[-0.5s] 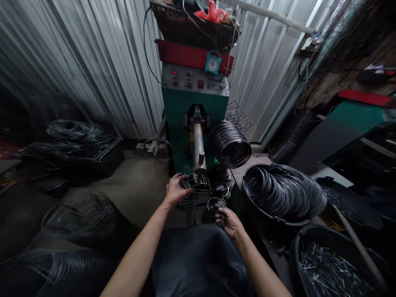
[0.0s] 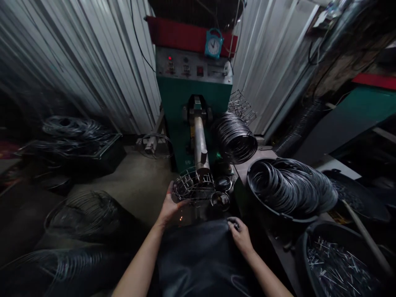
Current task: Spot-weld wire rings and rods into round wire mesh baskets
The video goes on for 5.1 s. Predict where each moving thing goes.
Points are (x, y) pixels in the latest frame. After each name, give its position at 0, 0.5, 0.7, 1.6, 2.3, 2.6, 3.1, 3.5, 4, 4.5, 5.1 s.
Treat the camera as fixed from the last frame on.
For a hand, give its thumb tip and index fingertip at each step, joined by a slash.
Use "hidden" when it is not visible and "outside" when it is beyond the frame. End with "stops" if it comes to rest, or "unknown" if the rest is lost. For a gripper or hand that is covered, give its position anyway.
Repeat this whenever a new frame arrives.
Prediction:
round wire basket: (193, 186) (199, 214) (202, 213) (201, 207) (198, 200) (199, 193) (199, 187) (195, 187) (194, 196) (198, 206) (206, 212)
left hand: (188, 197)/(173, 180) (191, 222)/(185, 193) (196, 225)/(196, 196) (195, 213)/(195, 194) (194, 199)/(195, 184) (197, 192)/(194, 178) (196, 185)/(192, 172) (193, 192)/(182, 169) (188, 205)/(177, 185) (194, 218)/(182, 192) (201, 225)/(198, 198)
right hand: (228, 223)/(227, 222) (213, 228)/(209, 218) (210, 218)/(207, 210) (207, 217)/(198, 211) (203, 201)/(198, 199) (205, 193)/(202, 185) (227, 222)/(230, 213) (238, 212)/(239, 213) (247, 216)/(248, 217) (237, 227)/(236, 225) (211, 216)/(209, 212)

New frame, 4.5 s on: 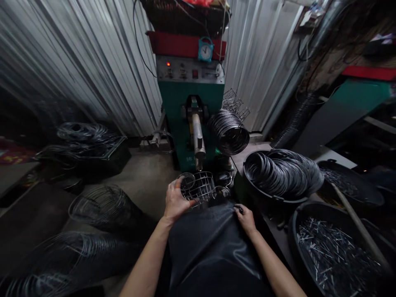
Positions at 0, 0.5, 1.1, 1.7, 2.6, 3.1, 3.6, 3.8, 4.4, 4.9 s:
round wire basket: (198, 187) (205, 193) (207, 195) (205, 194) (200, 187) (199, 182) (200, 175) (198, 174) stops
left hand: (195, 197)/(184, 176) (201, 204)/(198, 181) (202, 205)/(198, 181) (200, 203)/(195, 180) (195, 192)/(192, 171) (199, 183)/(193, 165) (198, 178)/(190, 160) (197, 174)/(189, 159) (197, 173)/(190, 158) (191, 177)/(181, 162)
right hand: (234, 206)/(233, 205) (209, 196)/(208, 193) (210, 200)/(204, 197) (207, 205)/(203, 200) (203, 191)/(199, 190) (202, 182)/(200, 181) (222, 188)/(221, 187) (228, 210)/(227, 203) (237, 201)/(237, 203) (235, 214)/(232, 214)

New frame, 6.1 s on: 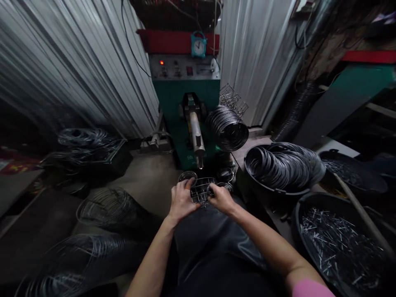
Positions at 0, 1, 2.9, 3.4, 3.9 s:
round wire basket: (203, 191) (202, 186) hidden hidden (197, 184)
left hand: (199, 202)/(195, 178) (198, 193)/(194, 172) unknown
right hand: (210, 196)/(207, 193) (205, 193)/(201, 190) (232, 195)/(234, 195) (236, 197)/(236, 196) (224, 202)/(222, 199)

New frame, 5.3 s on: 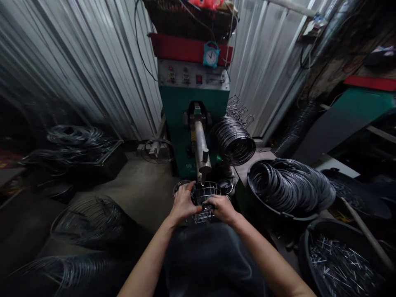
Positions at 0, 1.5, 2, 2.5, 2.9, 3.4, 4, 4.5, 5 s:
round wire basket: (204, 200) hidden (207, 201) (202, 198) (199, 196) (194, 196) outside (65, 223) (69, 223)
round wire grid jig: hidden hidden hidden hidden (203, 202) (205, 200) (202, 210) (204, 215) (203, 221)
right hand: (209, 208)/(202, 205) (229, 239)/(229, 236) (234, 252)/(231, 243) (230, 203)/(227, 204) (204, 177)/(206, 180) (207, 173)/(208, 177) (199, 197)/(206, 201) (207, 212)/(210, 214) (196, 216)/(203, 221)

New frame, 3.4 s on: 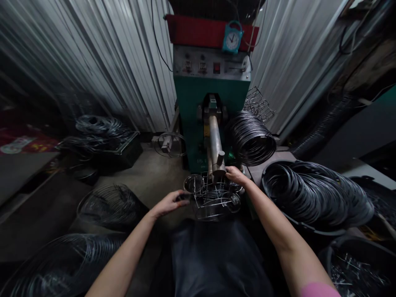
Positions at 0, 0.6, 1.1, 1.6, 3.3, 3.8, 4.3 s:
round wire basket: (205, 198) (135, 274) (98, 205) (100, 206) (91, 206) (92, 206) (97, 214)
round wire grid jig: (214, 198) (211, 209) (214, 215) (212, 221) (204, 231) (204, 231) (208, 249)
left hand: (188, 199)/(190, 193) (129, 238)/(138, 236) (102, 209)/(110, 208) (102, 212)/(112, 210) (107, 199)/(114, 200) (110, 200)/(112, 200) (187, 242)/(187, 224)
right hand: (219, 172)/(220, 176) (210, 199)/(216, 202) (218, 216)/(220, 217) (206, 219)/(213, 224) unknown

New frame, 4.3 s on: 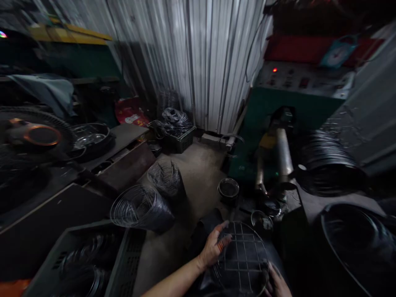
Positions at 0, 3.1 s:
round wire grid jig: (240, 259) outside
left hand: (230, 239)/(228, 223) (233, 188)/(232, 179)
right hand: (265, 265)/(265, 262) outside

